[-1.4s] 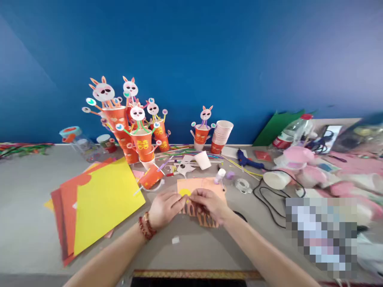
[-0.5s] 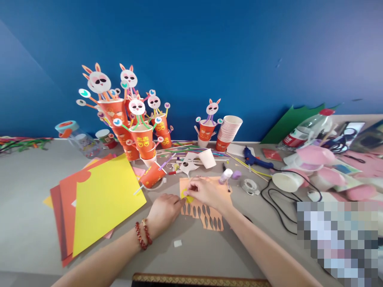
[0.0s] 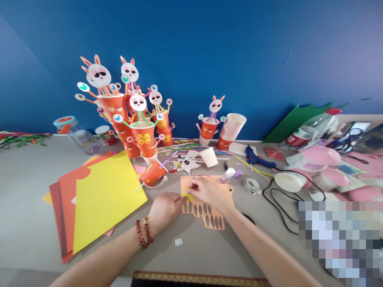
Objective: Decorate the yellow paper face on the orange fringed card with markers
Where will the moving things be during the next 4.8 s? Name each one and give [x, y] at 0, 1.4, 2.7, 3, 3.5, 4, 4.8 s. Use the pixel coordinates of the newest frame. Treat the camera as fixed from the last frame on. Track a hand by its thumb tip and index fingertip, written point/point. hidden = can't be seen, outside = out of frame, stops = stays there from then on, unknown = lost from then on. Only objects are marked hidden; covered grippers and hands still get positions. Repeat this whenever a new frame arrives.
white and purple glue stick: [227, 175] [227, 175] [227, 175] [226, 174] [212, 192] [203, 200] [207, 201]
left hand: [182, 202]/[185, 200] [181, 202]/[185, 200] [177, 189]/[181, 188] [183, 192]/[185, 186] [189, 186]/[188, 187] [199, 195]/[208, 195] [194, 207]/[213, 197]
right hand: [188, 189]/[192, 192] [192, 188]/[191, 189] [241, 177]/[244, 166] [225, 180]/[229, 169] [213, 197]/[212, 196] [204, 206]/[202, 203] [210, 208]/[210, 207]

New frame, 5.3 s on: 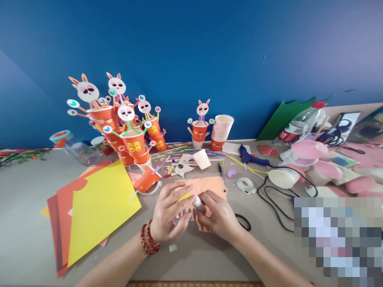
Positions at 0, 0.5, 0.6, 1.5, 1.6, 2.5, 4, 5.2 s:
left hand: [185, 212]/[198, 198] [188, 215]/[198, 198] [189, 218]/[199, 198] [188, 214]/[197, 195] [189, 216]/[197, 195] [188, 216]/[197, 196] [187, 203]/[196, 196] [185, 203]/[192, 202]
right hand: [202, 210]/[202, 211] [204, 207]/[206, 210] [205, 209]/[204, 210] [205, 209]/[206, 210] [205, 208]/[206, 209] [205, 209]/[206, 209] [202, 211]/[202, 208] [201, 205]/[202, 202]

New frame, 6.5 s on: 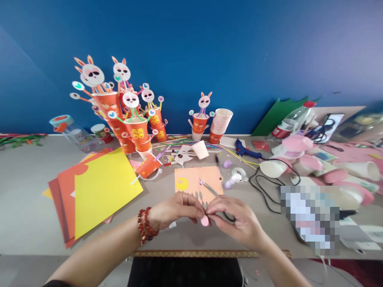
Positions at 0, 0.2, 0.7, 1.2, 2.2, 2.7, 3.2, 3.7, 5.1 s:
small pink paper circle: [205, 221] [201, 227] [197, 223] [187, 180] [185, 182] stops
left hand: [207, 217]/[207, 219] [204, 223]/[205, 224] [197, 217]/[200, 225] [182, 202]/[185, 196] [182, 200]/[186, 195] stops
right hand: [212, 213]/[208, 216] [207, 221]/[204, 226] [205, 218]/[202, 224] [186, 180]/[191, 180] [185, 181]/[190, 183] [186, 181]/[190, 184] [186, 181]/[190, 184] [187, 181]/[190, 184] [190, 179]/[183, 182]

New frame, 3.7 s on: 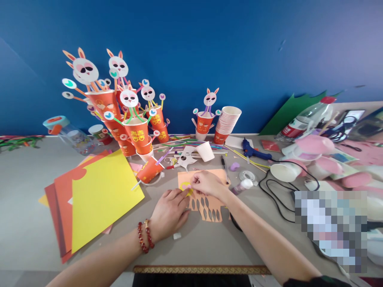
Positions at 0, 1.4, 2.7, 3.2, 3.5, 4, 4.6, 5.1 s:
pink straw with round paper piece: hidden hidden [206, 171] [211, 167] [184, 196] [185, 199] [187, 207] [186, 203]
left hand: [187, 209]/[191, 199] [189, 210]/[191, 199] [186, 206]/[189, 204] [178, 193]/[184, 192] [189, 199]/[189, 208] [191, 204]/[196, 211] [196, 210]/[192, 225] [191, 194]/[191, 209]
right hand: [192, 186]/[195, 189] [196, 185]/[187, 188] [198, 193]/[188, 187] [204, 190]/[193, 188] [186, 234]/[179, 235] [192, 250]/[182, 248] [193, 273]/[185, 272] [193, 277]/[187, 268]

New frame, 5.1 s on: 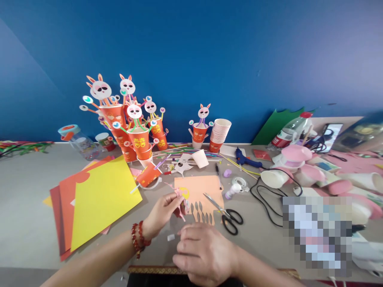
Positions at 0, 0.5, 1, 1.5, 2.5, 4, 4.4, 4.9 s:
black and white marker pen: [217, 169] [217, 169] hidden hidden [213, 181] [187, 195] [192, 193] [195, 191]
white paper cup: [200, 159] [200, 159] [200, 159] [201, 159] [201, 193] [219, 165] stops
pink straw with round paper piece: [181, 205] [196, 175] [186, 186] [177, 191] [169, 190] [173, 191] [177, 191] [182, 192]
left hand: [184, 195]/[185, 210] [198, 178]/[197, 181] [196, 180]/[193, 185] [179, 189]/[177, 193] [173, 188]/[168, 191] [172, 196]/[172, 198] [177, 196]/[176, 198] [181, 194]/[180, 198]
right hand: [183, 272]/[178, 265] [221, 179]/[215, 178] [220, 174]/[217, 174] [221, 176]/[216, 174] [212, 182]/[210, 178] [179, 203]/[176, 196] [183, 198]/[182, 194] [185, 198]/[186, 191]

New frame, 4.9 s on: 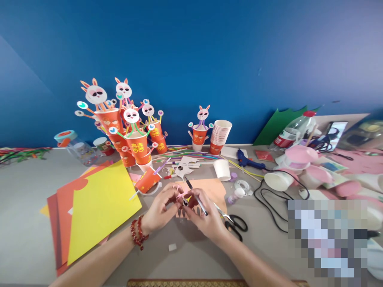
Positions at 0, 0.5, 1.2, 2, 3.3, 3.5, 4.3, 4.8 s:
black and white marker pen: [197, 198] [197, 197] [196, 198] [209, 191] [208, 194] [202, 194] [203, 197] [221, 194]
pink straw with round paper piece: [183, 199] [183, 199] [184, 199] [185, 188] [198, 175] stops
left hand: [182, 202]/[180, 206] [179, 202]/[180, 206] [176, 201]/[179, 203] [180, 192]/[181, 194] [174, 203]/[180, 202] [173, 204]/[180, 201] [173, 213]/[183, 205] [172, 211]/[181, 202]
right hand: [186, 206]/[187, 198] [189, 205]/[188, 198] [189, 205]/[186, 198] [201, 191]/[198, 188] [204, 185]/[199, 192] [196, 188]/[192, 188] [193, 192]/[190, 190] [211, 190]/[205, 187]

